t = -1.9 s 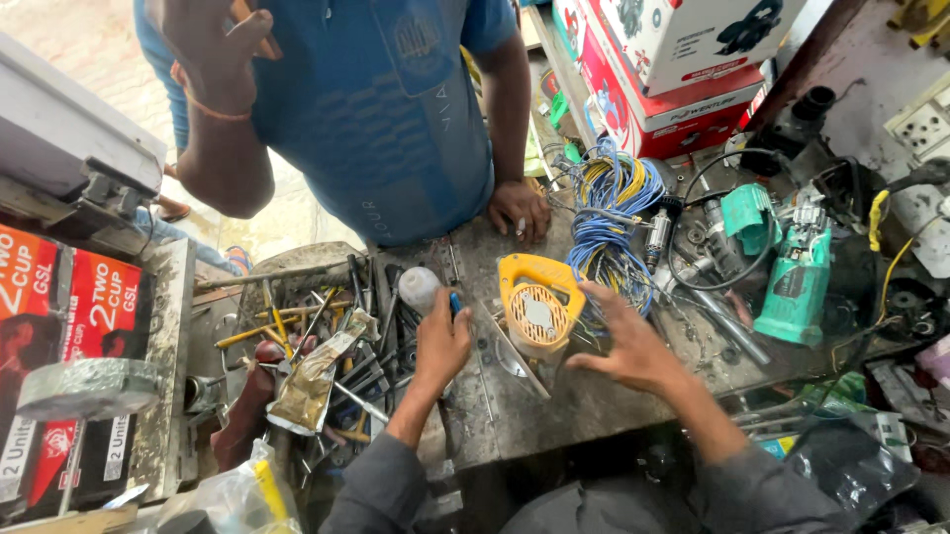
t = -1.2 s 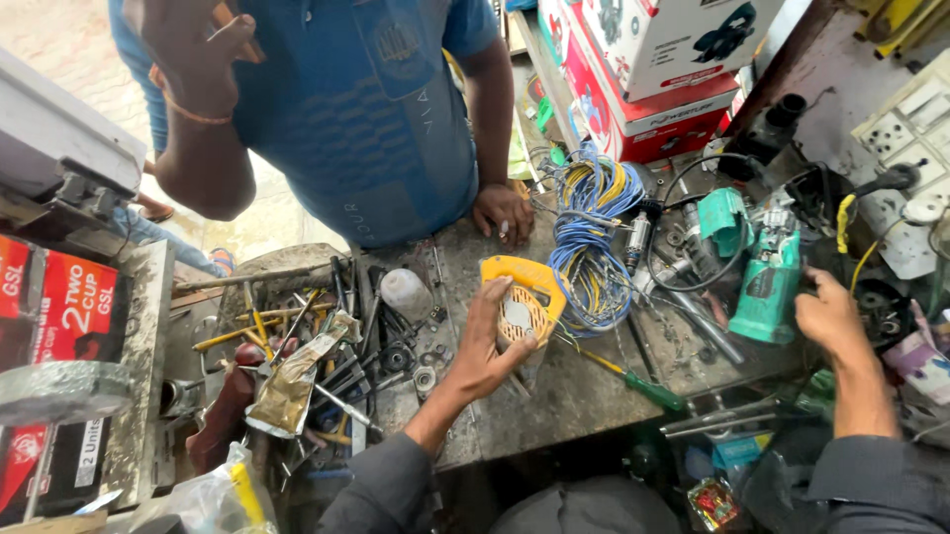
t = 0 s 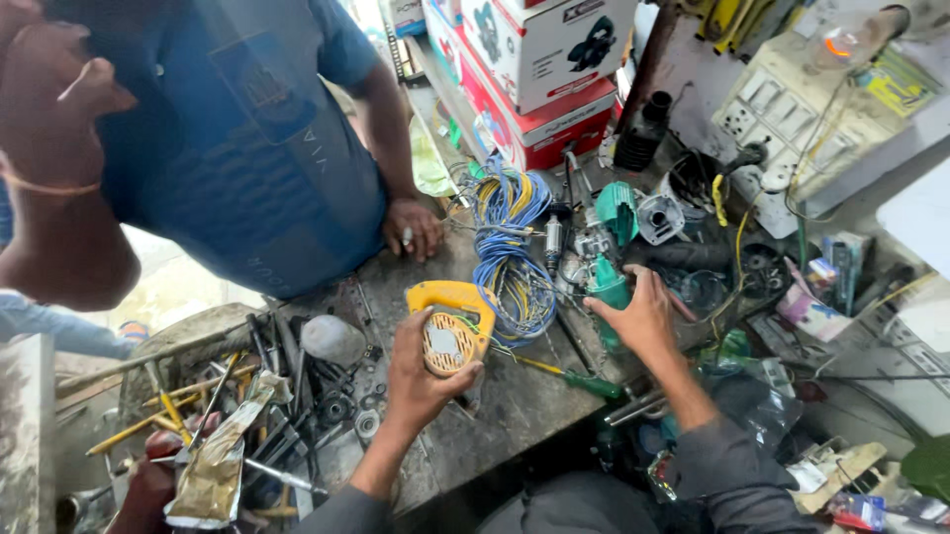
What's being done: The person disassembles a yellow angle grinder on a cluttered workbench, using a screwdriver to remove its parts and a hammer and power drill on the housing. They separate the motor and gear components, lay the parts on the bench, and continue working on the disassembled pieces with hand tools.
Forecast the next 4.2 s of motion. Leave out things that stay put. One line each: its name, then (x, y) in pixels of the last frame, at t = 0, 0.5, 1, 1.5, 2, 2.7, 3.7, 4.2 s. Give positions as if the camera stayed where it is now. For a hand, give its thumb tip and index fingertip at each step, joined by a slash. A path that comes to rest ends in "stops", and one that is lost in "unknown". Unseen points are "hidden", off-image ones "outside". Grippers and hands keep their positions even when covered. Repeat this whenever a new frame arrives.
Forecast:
metal gear assembly with armature and base plate: (460, 403) (460, 403) (460, 403) (460, 403) (460, 403) (460, 403) (432, 388) (434, 388)
dark grey cordless drill: (686, 257) (686, 257) (686, 257) (649, 244) (719, 191) (651, 174) (496, 337) (492, 348)
teal angle grinder body: (606, 289) (574, 319) stops
left hand: (477, 367)/(428, 312) (480, 366)/(432, 308) (488, 364)/(436, 304) (487, 366)/(434, 305) (487, 365)/(435, 306) (464, 388)/(409, 316) (475, 403)/(435, 338) (475, 403)/(434, 339)
right hand: (589, 300)/(631, 265) (783, 209)/(825, 159) (652, 264)/(668, 225) (658, 262)/(680, 217) (708, 240)/(730, 222) (682, 293)/(681, 251) (514, 388)/(485, 358) (516, 390)/(484, 363)

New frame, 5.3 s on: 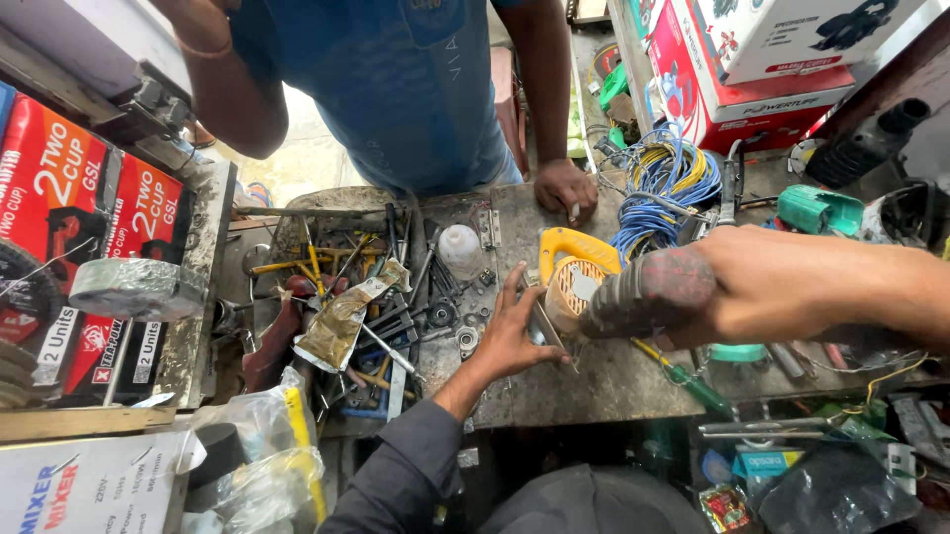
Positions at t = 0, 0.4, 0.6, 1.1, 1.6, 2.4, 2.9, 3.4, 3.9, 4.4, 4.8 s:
yellow power tool motor housing: (576, 276) (575, 273) (577, 273) (568, 262) (572, 270) (580, 294) (583, 297) (583, 310) (586, 309) (585, 297) (581, 293)
metal gear assembly with armature and base plate: (552, 332) (553, 329) (556, 326) (556, 329) (557, 331) (542, 319) (538, 318) (539, 312) (538, 313) (542, 316) (544, 323)
dark grey cordless drill: (650, 294) (607, 311) (614, 336) (592, 319) (629, 313) (590, 239) (591, 235) (579, 267) (572, 239) (583, 229) (589, 224)
left hand: (566, 363)/(544, 287) (565, 365)/(546, 267) (564, 362)/(557, 257) (556, 353)/(554, 255) (557, 350)/(537, 269) (560, 346)/(517, 257) (564, 346)/(522, 256) (567, 349)/(530, 267) (566, 353)/(529, 271) (565, 346)/(524, 256) (562, 346)/(520, 249)
right hand: (671, 347)/(648, 315) (645, 365)/(603, 317) (642, 377)/(597, 304) (636, 364)/(593, 308) (666, 360)/(620, 318) (620, 291)/(599, 260) (619, 290)/(591, 258) (606, 299)/(548, 281) (611, 287)/(570, 267) (621, 279)/(582, 257) (627, 279)/(579, 256)

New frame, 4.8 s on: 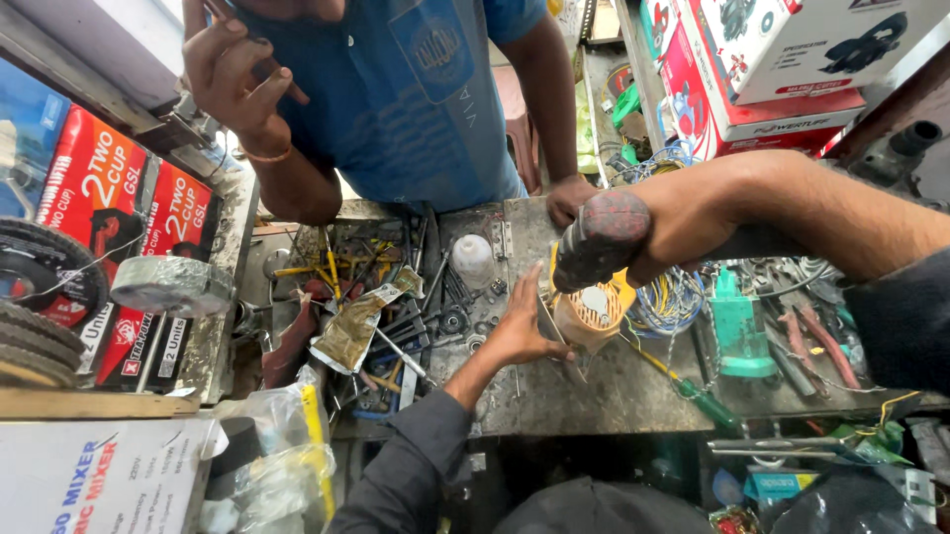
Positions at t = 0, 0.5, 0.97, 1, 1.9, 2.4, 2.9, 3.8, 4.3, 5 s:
yellow power tool motor housing: (592, 306) (589, 298) (590, 287) stops
metal gear assembly with armature and base plate: (557, 332) (555, 331) (569, 368) stops
dark grey cordless drill: (601, 237) (629, 215) (713, 221) (708, 229) (688, 248) (693, 223) (662, 246) (673, 243) (692, 241) (839, 293)
left hand: (572, 358)/(532, 261) (577, 354)/(546, 258) (617, 342)/(603, 265) (616, 342)/(602, 265) (602, 348)/(605, 279) (603, 349)/(612, 288) (602, 344)/(601, 277) stops
right hand: (638, 291)/(591, 268) (663, 275)/(621, 249) (749, 283)/(716, 255) (747, 287)/(715, 262) (713, 304)/(685, 275) (712, 276)/(704, 264) (690, 301)/(672, 271) (708, 295)/(690, 276) (719, 298)/(702, 277) (838, 358)/(784, 266)

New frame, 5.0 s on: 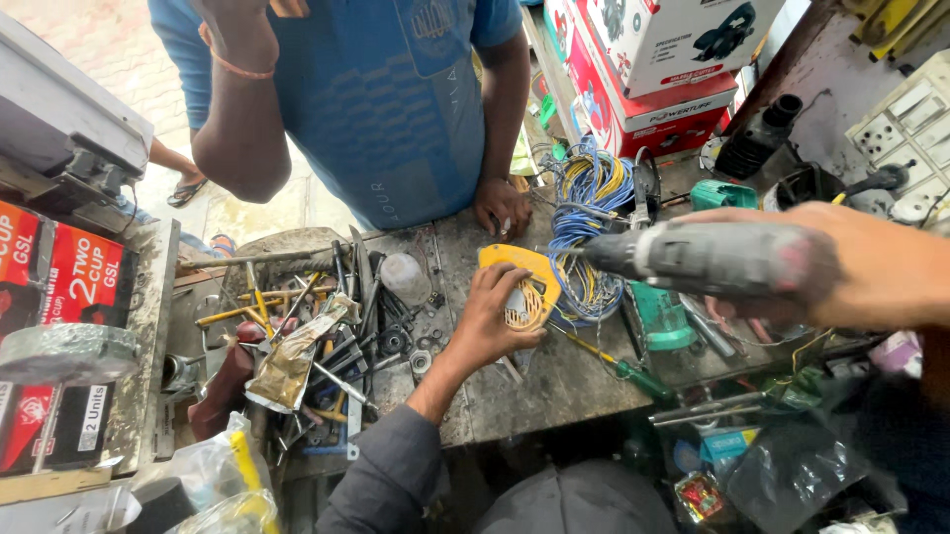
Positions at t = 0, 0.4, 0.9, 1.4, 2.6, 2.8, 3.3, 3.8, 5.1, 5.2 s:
metal gear assembly with armature and base plate: (509, 368) (508, 368) (508, 369) (508, 370) (499, 349) (499, 349) (499, 349) (496, 346) (507, 356) (506, 358)
dark grey cordless drill: (720, 260) (810, 346) (752, 389) (706, 302) (709, 310) stops
left hand: (537, 336)/(527, 273) (536, 338)/(526, 275) (533, 339)/(523, 277) (535, 341)/(524, 277) (498, 286)/(487, 255) (485, 301)/(481, 281) (490, 301)/(485, 293) (474, 294)/(463, 292) (526, 344)/(508, 263) (527, 343)/(512, 270)
right hand: (725, 319)/(674, 242) (767, 371)/(821, 317) (762, 443)/(777, 363) (740, 312)/(714, 266) (574, 280)/(568, 277) (563, 334)/(560, 328) (533, 358)/(512, 340) (526, 348)/(516, 327) (692, 350)/(691, 342) (720, 345)/(715, 334)

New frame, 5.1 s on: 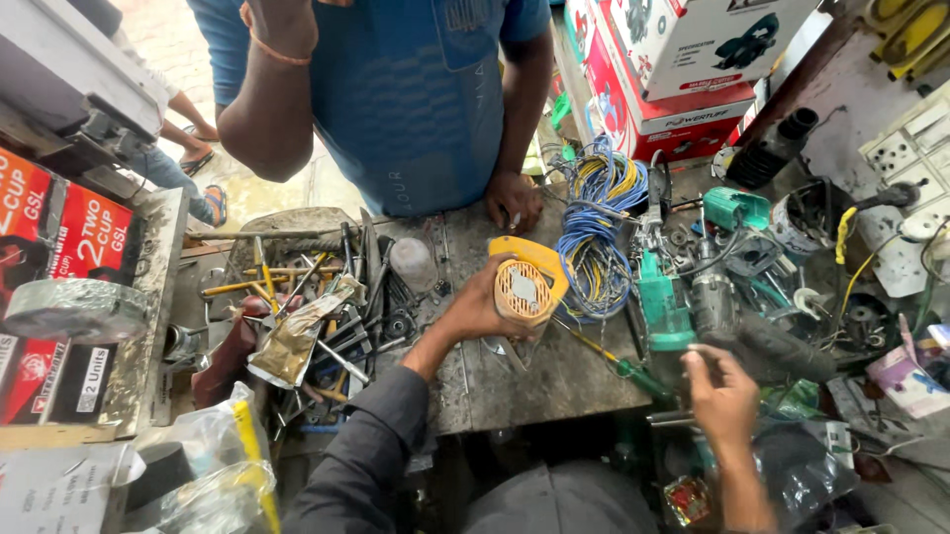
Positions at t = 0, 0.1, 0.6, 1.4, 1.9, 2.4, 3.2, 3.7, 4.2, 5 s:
yellow power tool motor housing: (527, 283) (526, 284) (528, 285) (530, 281) (529, 282) (529, 287) (529, 286) (531, 285) (533, 285) (509, 257)
metal gear assembly with armature and base plate: (509, 349) (508, 351) (510, 354) (510, 349) (510, 348) (512, 355) (514, 355) (516, 356) (512, 349) (525, 321)
steel claw hammer: hidden hidden (714, 358) (694, 337) (692, 328) (713, 277) (709, 247) (752, 292) (661, 343) (606, 335)
left hand: (529, 337)/(516, 256) (530, 336)/(519, 263) (533, 336)/(522, 266) (536, 332)/(526, 267) (536, 333)/(526, 269) (535, 337)/(526, 272) (540, 341)/(528, 271) (539, 337)/(526, 267) (535, 336)/(530, 255) (553, 278)/(508, 241)
right hand: (693, 355)/(692, 347) (720, 352)/(716, 341) (699, 344)/(723, 335) (681, 336)/(700, 357) (681, 326)/(694, 338) (706, 281)/(729, 290) (739, 271)/(704, 240) (785, 264)/(802, 284) (673, 415)/(650, 377) (612, 376)/(601, 354)

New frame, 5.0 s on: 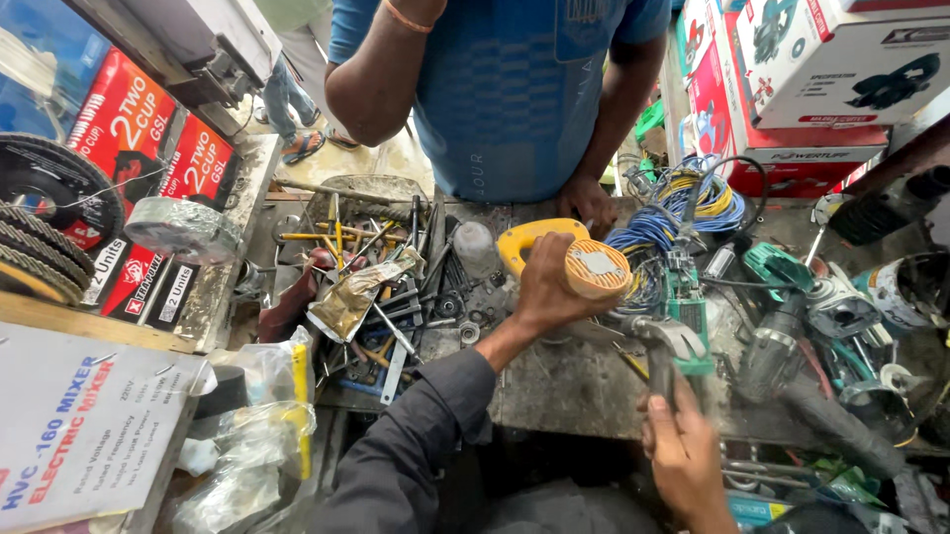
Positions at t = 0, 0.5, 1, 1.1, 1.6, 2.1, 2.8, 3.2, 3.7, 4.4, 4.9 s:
yellow power tool motor housing: (576, 263) (572, 264) (574, 265) (573, 266) (587, 258) (568, 221) (564, 213) (576, 214) (552, 237) (560, 241) (548, 232)
steel claw hammer: (661, 363) (626, 349) (632, 339) (651, 345) (674, 344) (736, 352) (723, 363) (723, 360) (722, 357) (724, 369) (724, 369)
left hand: (618, 293)/(580, 246) (616, 290)/(565, 241) (621, 292)/(569, 248) (621, 295)/(570, 249) (631, 270)/(575, 228) (586, 190)/(536, 180) (582, 163)/(543, 173) (607, 166)/(558, 179) (570, 166)/(527, 197) (580, 196)/(567, 181) (596, 334)/(591, 301)
right hand: (659, 407)/(651, 382) (622, 383)/(627, 371) (630, 376)/(624, 374) (638, 373)/(630, 365) (662, 376)/(648, 369) (727, 374)/(750, 335) (712, 376)/(735, 354) (697, 384)/(725, 365) (692, 374)/(723, 362) (576, 351)/(590, 322) (600, 356)/(599, 336)

